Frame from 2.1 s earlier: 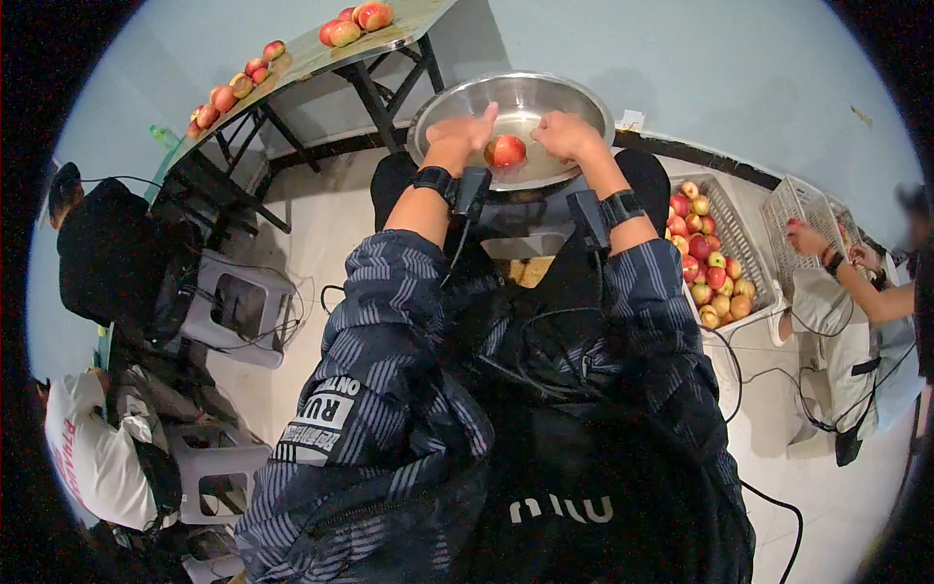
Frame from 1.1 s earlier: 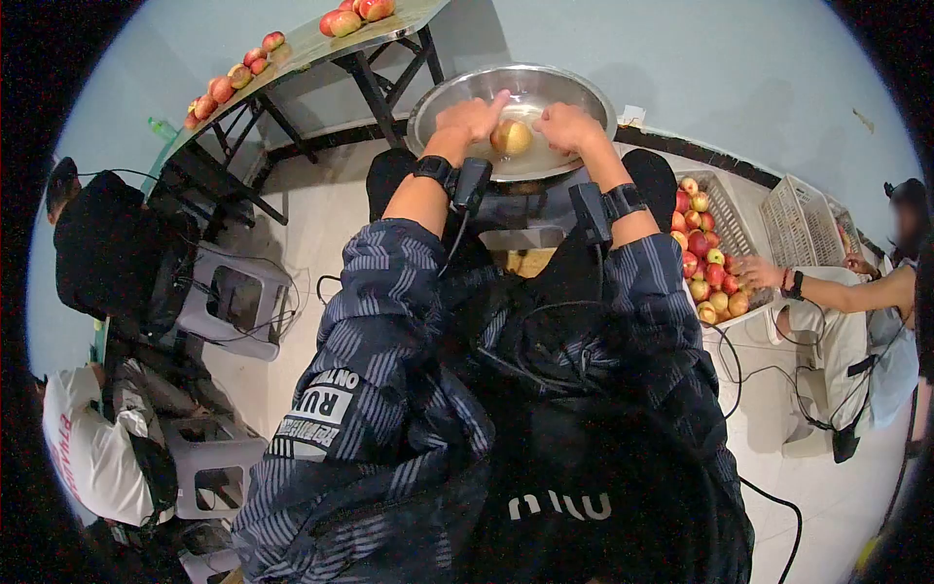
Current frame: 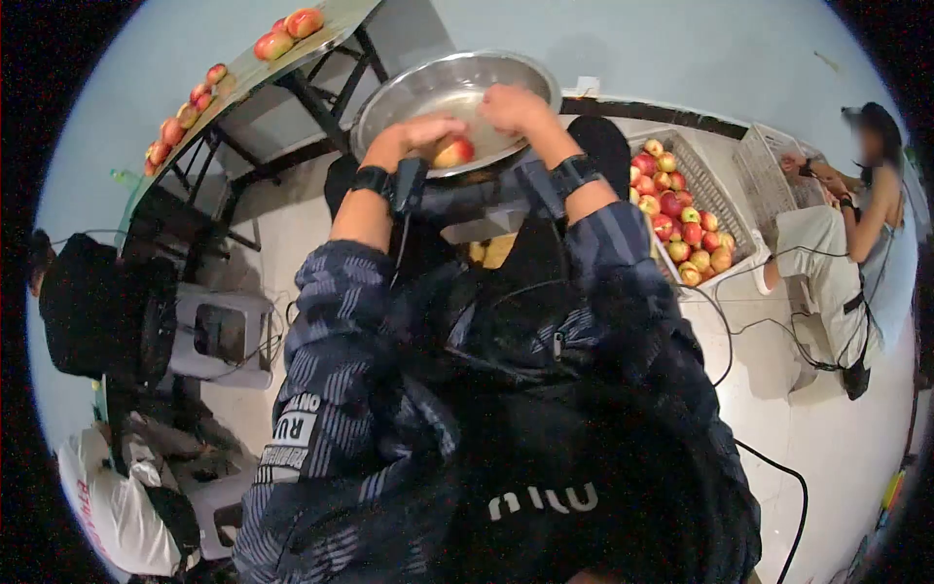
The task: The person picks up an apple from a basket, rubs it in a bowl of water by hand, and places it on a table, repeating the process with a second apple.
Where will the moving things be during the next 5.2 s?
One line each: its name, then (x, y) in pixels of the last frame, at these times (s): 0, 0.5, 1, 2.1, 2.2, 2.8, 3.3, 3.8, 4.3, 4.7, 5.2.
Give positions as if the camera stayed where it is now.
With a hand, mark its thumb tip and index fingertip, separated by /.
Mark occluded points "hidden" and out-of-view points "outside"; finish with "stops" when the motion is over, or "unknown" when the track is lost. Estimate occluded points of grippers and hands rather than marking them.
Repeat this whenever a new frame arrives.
large red and yellow apple: (454, 152) (452, 131) (456, 112) (460, 109) (461, 106) (462, 113) (460, 116) (464, 117) (469, 107) (473, 100) (475, 96)
left hand: (464, 130)/(467, 136) (457, 103)/(462, 115) (456, 89)/(467, 91) (454, 83)/(454, 92) (457, 83)/(458, 86) (456, 81)/(459, 105) (458, 84)/(460, 121) (456, 79)/(463, 113) (463, 78)/(463, 112) (471, 79)/(472, 76) (467, 71)/(477, 97)
right hand: (481, 106)/(492, 113) (473, 111)/(483, 115) (463, 127)/(475, 94) (465, 138)/(482, 101) (466, 131)/(482, 96) (456, 147)/(488, 114) (465, 147)/(487, 112) (478, 139)/(481, 103) (480, 129)/(483, 90) (460, 127)/(482, 91) (475, 120)/(485, 79)

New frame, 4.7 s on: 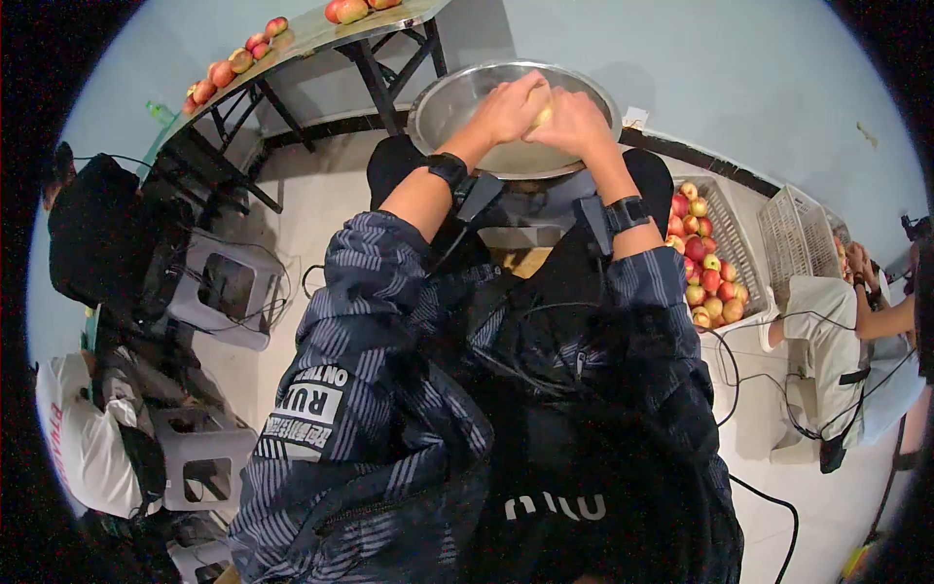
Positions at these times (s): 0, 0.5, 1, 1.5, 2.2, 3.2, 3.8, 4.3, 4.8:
large red and yellow apple: (541, 111) (543, 107) (544, 100) (542, 97) (549, 99) (549, 102) (544, 91) (551, 90) (536, 115)
left hand: (545, 90)/(544, 88) (540, 81)/(542, 109) (551, 81)/(530, 95) (562, 97)/(545, 88) (562, 82)/(569, 81) (552, 77)/(551, 88) (563, 83)/(558, 63) (566, 71)/(562, 70) (550, 69)/(531, 69)
right hand: (524, 134)/(550, 105) (538, 131)/(556, 94) (531, 123)/(557, 94) (530, 133)/(541, 118) (535, 128)/(545, 122) (542, 131)/(562, 88) (528, 124)/(534, 93) (530, 117)/(554, 82) (531, 140)/(547, 96)

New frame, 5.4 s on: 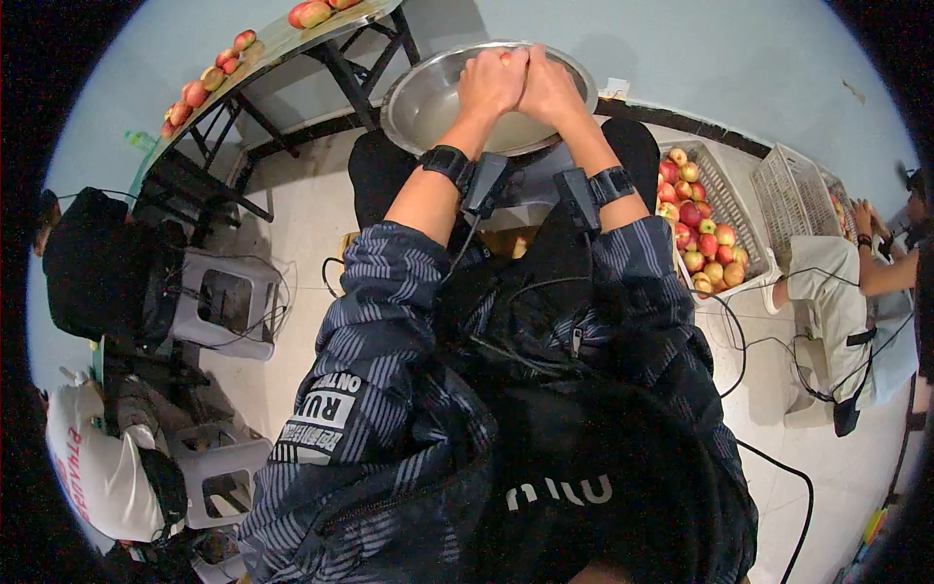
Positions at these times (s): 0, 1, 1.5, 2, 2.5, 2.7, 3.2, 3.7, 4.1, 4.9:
large red and yellow apple: (521, 76) (530, 57) (515, 48) (510, 111) (514, 114) (516, 115) (503, 76) (503, 69) (493, 35) outside
left hand: (521, 53)/(512, 60) (526, 59)/(517, 38) (534, 67)/(504, 32) (509, 118)/(527, 98) (519, 136)/(515, 107) (520, 138)/(514, 116) (511, 95)/(487, 64) (514, 83)/(490, 54) (523, 49)/(474, 33) (347, 1)/outside
right hand: (506, 93)/(531, 60) (511, 81)/(541, 47) (529, 73)/(552, 36) (534, 77)/(537, 63) (525, 76)/(530, 71) (525, 75)/(531, 70) (528, 75)/(533, 70) (537, 75)/(535, 71) (541, 67)/(553, 65) (548, 92)/(559, 68)

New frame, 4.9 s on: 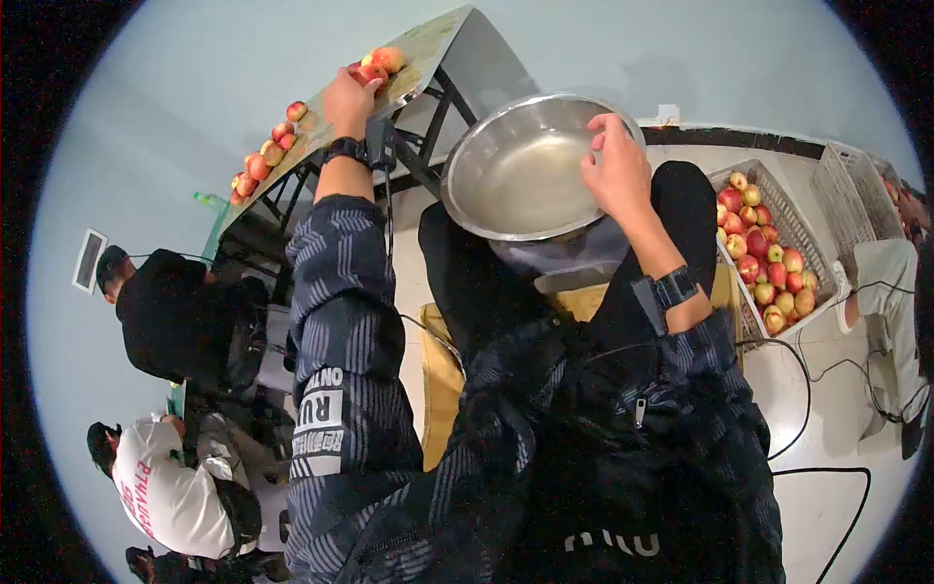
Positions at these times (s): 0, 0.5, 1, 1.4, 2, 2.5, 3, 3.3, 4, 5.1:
dark red apple: hidden hidden (852, 216) (852, 216) (852, 216) (860, 209) (806, 148) (786, 168) (577, 100) (308, 118)
left hand: (381, 79)/(350, 76) (508, 136)/(504, 125) (544, 179)/(552, 154) (541, 179)/(556, 161) (536, 182)/(540, 170) (536, 183)/(537, 177) (534, 185)/(536, 179) (535, 188)/(536, 182) (576, 132)/(582, 115) (317, 114)/(303, 124)
right hand: (592, 157)/(598, 128) (592, 151)/(595, 144) (584, 153)/(593, 136) (584, 158)/(588, 132) (780, 158)/(783, 162) (832, 182)/(843, 221) (775, 146)/(787, 134) (770, 190)/(745, 143) (571, 140)/(588, 86) (596, 133)/(594, 140)

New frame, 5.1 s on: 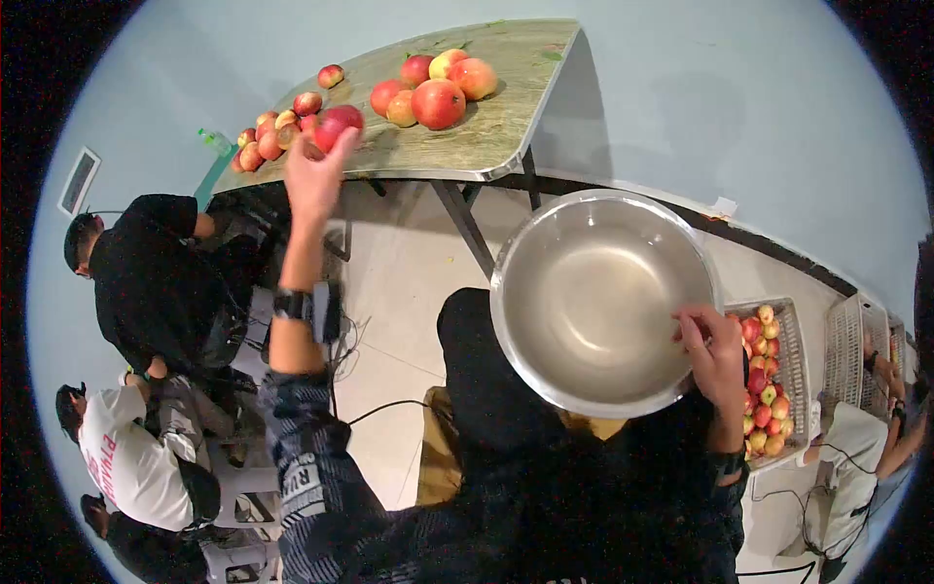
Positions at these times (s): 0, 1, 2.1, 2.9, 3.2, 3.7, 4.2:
dark red apple: (339, 128) hidden (320, 105) stops
left hand: (352, 133)/(331, 134) (368, 45)/(341, 38) (589, 306)/(592, 297) (584, 314)/(588, 296) (588, 316)/(588, 302) stops
right hand: (687, 319)/(679, 319) (687, 312)/(689, 297) (670, 386)/(672, 382) (796, 417)/(791, 412) (787, 450)/(783, 438) (780, 416)/(790, 414) (778, 424)/(788, 418)

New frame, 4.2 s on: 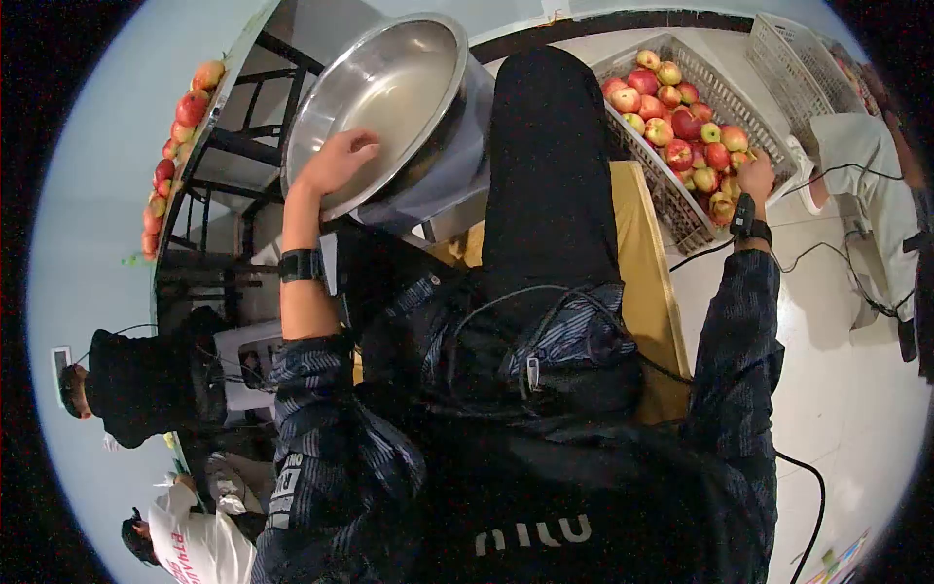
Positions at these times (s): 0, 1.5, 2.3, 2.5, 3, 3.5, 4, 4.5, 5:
small green and red apple: hidden (724, 144) (348, 80) (377, 114) (380, 139) (376, 139) (380, 141) (373, 140) (377, 154)
left hand: (375, 148)/(376, 142) (384, 156)/(380, 146) (369, 134)/(362, 104) (383, 144)/(377, 109) (391, 172)/(384, 127) (388, 162)/(379, 123) (372, 128)/(373, 127) (363, 128)/(357, 139) (376, 134)/(374, 128)
right hand: (743, 158)/(752, 148) (728, 133)/(734, 136) (344, 111)/(352, 59) (370, 148)/(381, 101) (391, 157)/(397, 123) (377, 150)/(392, 120) (368, 129)/(389, 103) (375, 116)/(396, 104) (383, 106)/(403, 106)

